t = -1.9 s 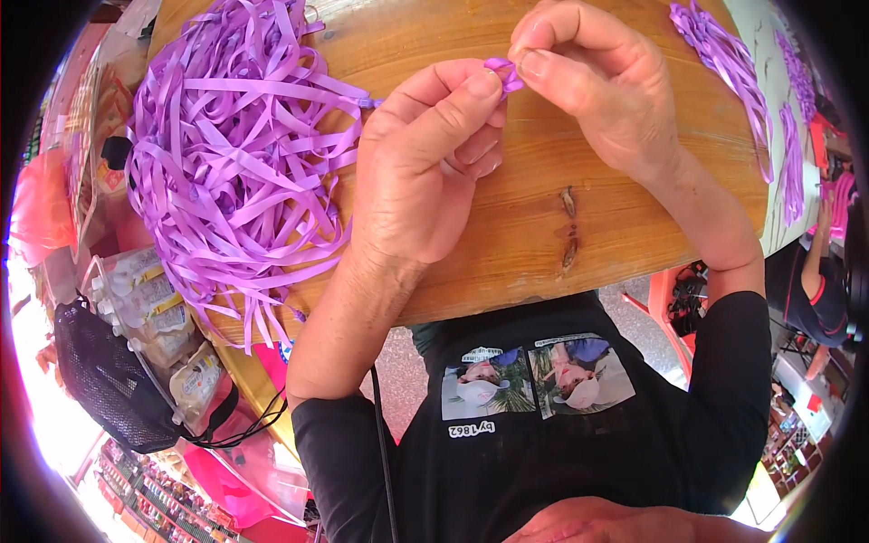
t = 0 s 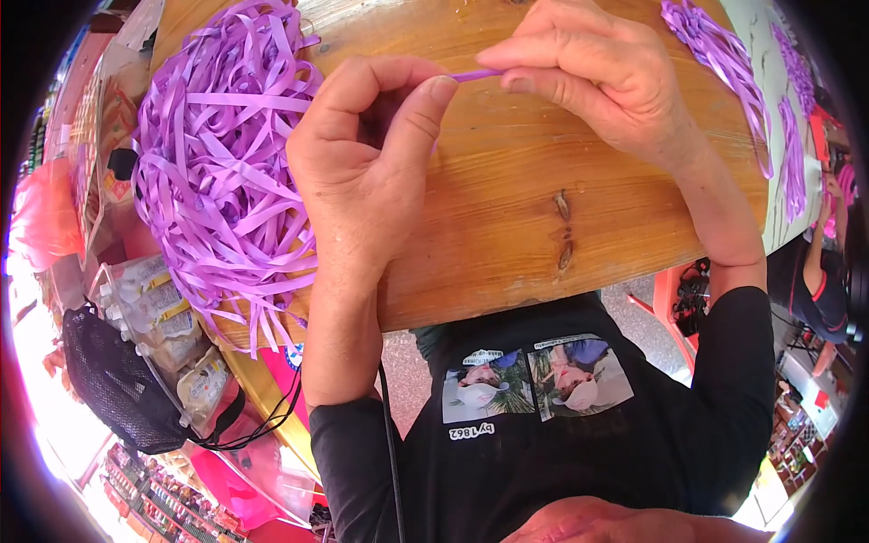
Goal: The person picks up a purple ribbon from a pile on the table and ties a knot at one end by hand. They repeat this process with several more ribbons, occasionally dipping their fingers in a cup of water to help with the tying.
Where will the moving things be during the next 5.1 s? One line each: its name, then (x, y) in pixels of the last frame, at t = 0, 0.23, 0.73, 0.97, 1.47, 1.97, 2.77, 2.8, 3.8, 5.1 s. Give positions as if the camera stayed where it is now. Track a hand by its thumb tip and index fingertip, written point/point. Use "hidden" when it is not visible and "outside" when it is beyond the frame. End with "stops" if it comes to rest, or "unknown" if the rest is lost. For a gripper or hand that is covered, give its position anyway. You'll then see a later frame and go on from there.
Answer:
purple ribbon with clasp: (468, 76) (456, 68) (448, 57) (456, 60) (476, 77) (450, 163) (476, 76) (475, 76) (476, 85) (463, 78)
left hand: (443, 87)/(435, 81) (413, 77)/(399, 72) (456, 81)/(447, 57) (469, 88)/(459, 64) (462, 84)/(463, 69) (477, 97)/(472, 89) (460, 84)/(466, 74) (455, 84)/(465, 72) (468, 89)/(476, 82) (443, 90)/(443, 80)
right hand: (523, 90)/(509, 68) (531, 80)/(514, 61) (513, 107)/(476, 88) (511, 80)/(490, 89) (515, 100)/(487, 71) (504, 88)/(479, 58) (519, 81)/(507, 73) (509, 73)/(497, 68) (514, 72)/(509, 59) (541, 20)/(525, 16)

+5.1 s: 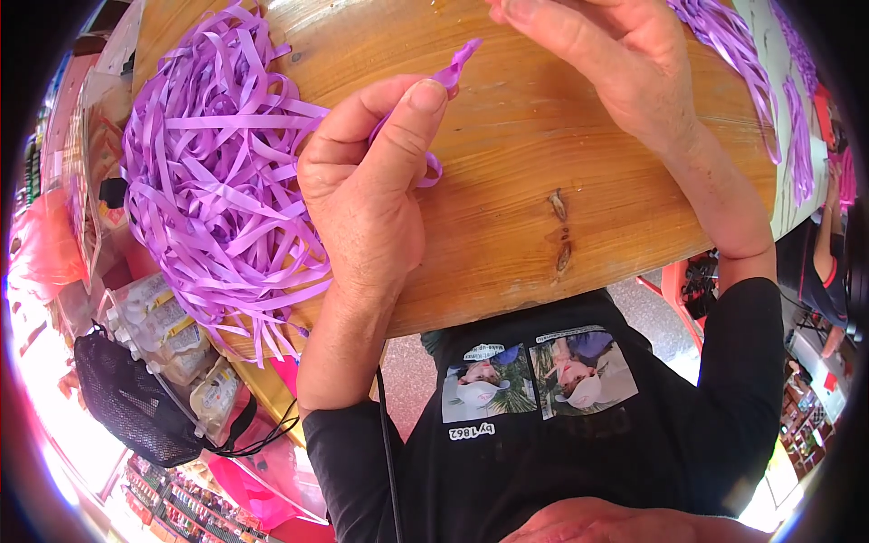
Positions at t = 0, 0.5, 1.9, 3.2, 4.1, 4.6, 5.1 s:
purple ribbon with clasp: (445, 79) (453, 89) (580, 110) (534, 78) (513, 68) (524, 51) (515, 53)
left hand: (423, 94)/(423, 82) (435, 104)/(424, 87) (153, 166)/(186, 134) (427, 98)/(419, 76) (484, 36)/(489, 42) (515, 27)/(512, 27) (498, 41)/(498, 37)
right hand: (529, 8)/(511, 4) (545, 100)/(515, 64) (692, 99)/(669, 74) (648, 101)/(642, 80) outside (567, 56)/outside (568, 34)/outside

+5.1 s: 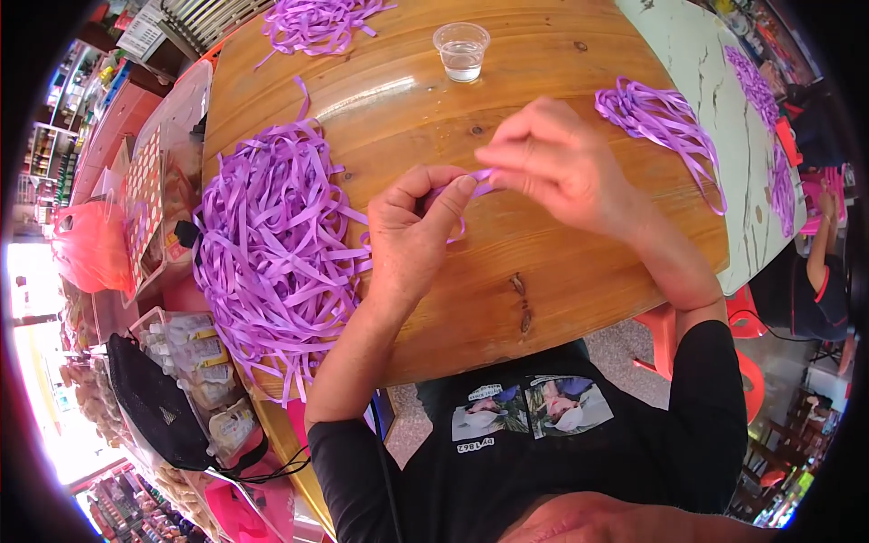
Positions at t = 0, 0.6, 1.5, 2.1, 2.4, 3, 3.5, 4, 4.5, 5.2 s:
purple ribbon with clasp: (475, 187) (449, 204) (438, 203) (439, 209) (436, 208) (451, 203) (446, 206) (459, 200) (455, 206) (455, 206)
left hand: (466, 181)/(468, 177) (438, 177)/(441, 172) (425, 165)/(431, 160) (419, 168)/(419, 162) (428, 166)/(424, 153) (446, 171)/(439, 160) (432, 173)/(438, 165) (456, 180)/(456, 178) (445, 176)/(444, 165) (446, 176)/(442, 162)
right hand: (505, 171)/(489, 152) (471, 51)/(478, 51) (463, 176)/(434, 143) (476, 161)/(461, 150) (476, 170)/(454, 163) (465, 167)/(445, 157) (466, 165)/(441, 136) (484, 166)/(470, 158) (476, 175)/(480, 166) (471, 165)/(464, 151)

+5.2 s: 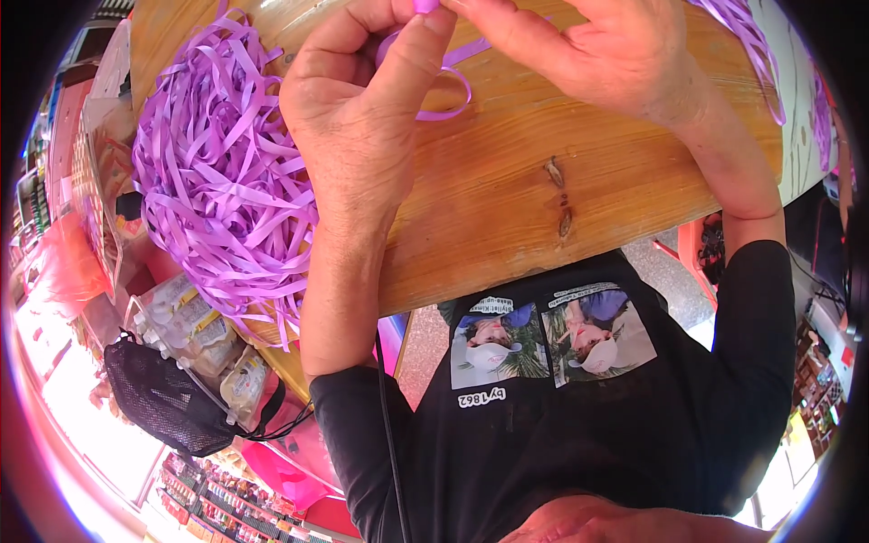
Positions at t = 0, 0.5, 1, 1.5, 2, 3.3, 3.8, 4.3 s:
purple ribbon with clasp: (455, 61) (465, 59) (466, 42) (459, 45) (461, 46) (429, 61) (426, 19) (499, 50)
left hand: (432, 18)/(423, 0) (434, 29)/(433, 5) (400, 15)/outside (408, 18)/outside (407, 18)/outside (404, 10)/outside (398, 23)/(392, 9) (437, 89)/(433, 68)

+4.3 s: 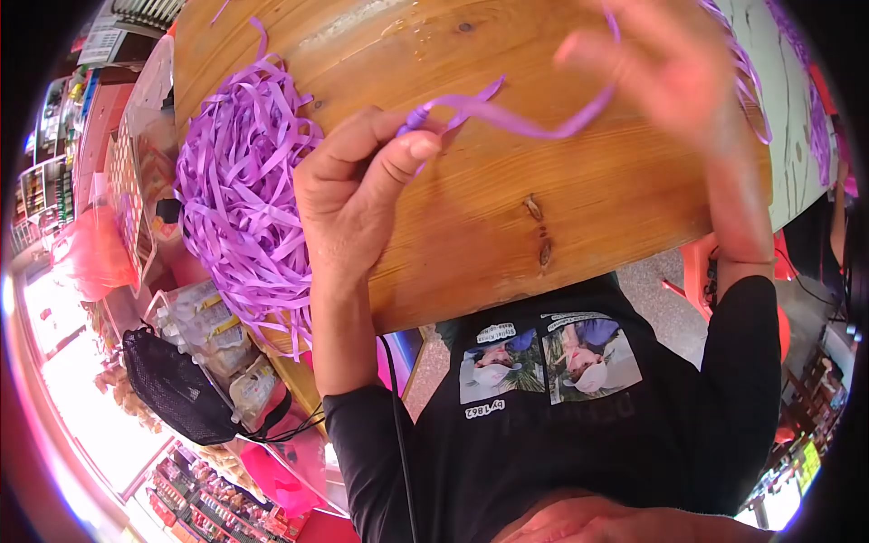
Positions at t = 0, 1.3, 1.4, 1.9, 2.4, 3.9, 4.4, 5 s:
purple ribbon with clasp: (468, 107) (399, 113) (399, 105) (460, 152) (469, 206) (482, 185) (483, 190) (490, 198)
left hand: (427, 137)/(427, 120) (174, 305)/(177, 289) (173, 305)/(177, 287) (177, 245)/(200, 221) (321, 166)/(353, 144) (488, 183)/(483, 172) (492, 197)/(497, 180) (508, 213)/(505, 198)
right hand: (581, 29)/outside (762, 49)/(751, 32) (758, 46)/(746, 29) (763, 22)/outside (582, 57)/outside (499, 186)/(480, 156) (502, 192)/(483, 163) (501, 217)/(483, 183)

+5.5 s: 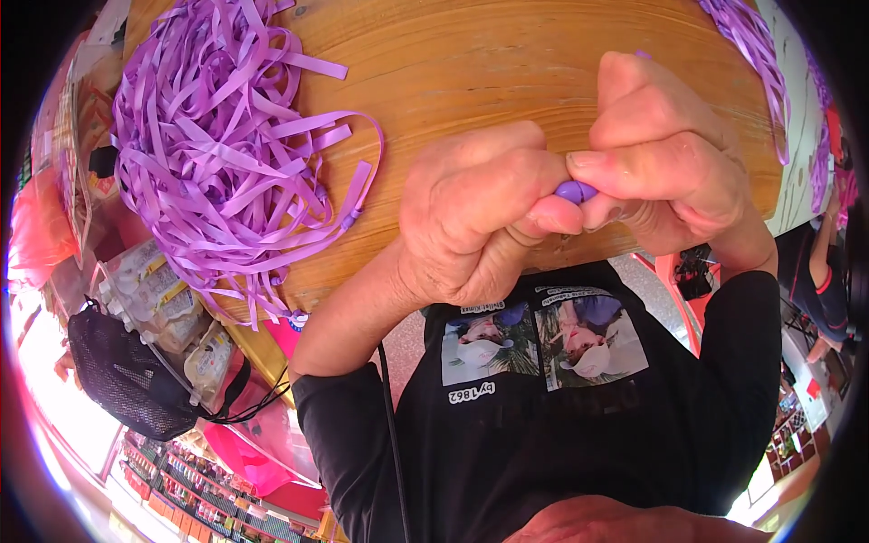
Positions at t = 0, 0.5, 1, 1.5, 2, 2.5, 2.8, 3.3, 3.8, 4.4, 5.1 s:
purple ribbon with clasp: (574, 191) (557, 112) (640, 134) hidden hidden hidden hidden hidden hidden hidden hidden
purple ribbon with clasp: hidden hidden hidden hidden hidden hidden (265, 161) outside (646, 115) (675, 118) (633, 179)
left hand: (598, 225)/(573, 187) (523, 122)/(540, 122) (421, 64)/(434, 54) (488, 87)/(488, 90) (529, 104)/(526, 97) (568, 176)/(551, 162) (571, 190)/(562, 172) (580, 183)/(575, 171) (538, 72)/outside (131, 164)/(90, 140) (557, 78)/(586, 5)
right hand: (579, 234)/(576, 172) (566, 141)/(535, 64) (675, 81)/(669, 46) unknown

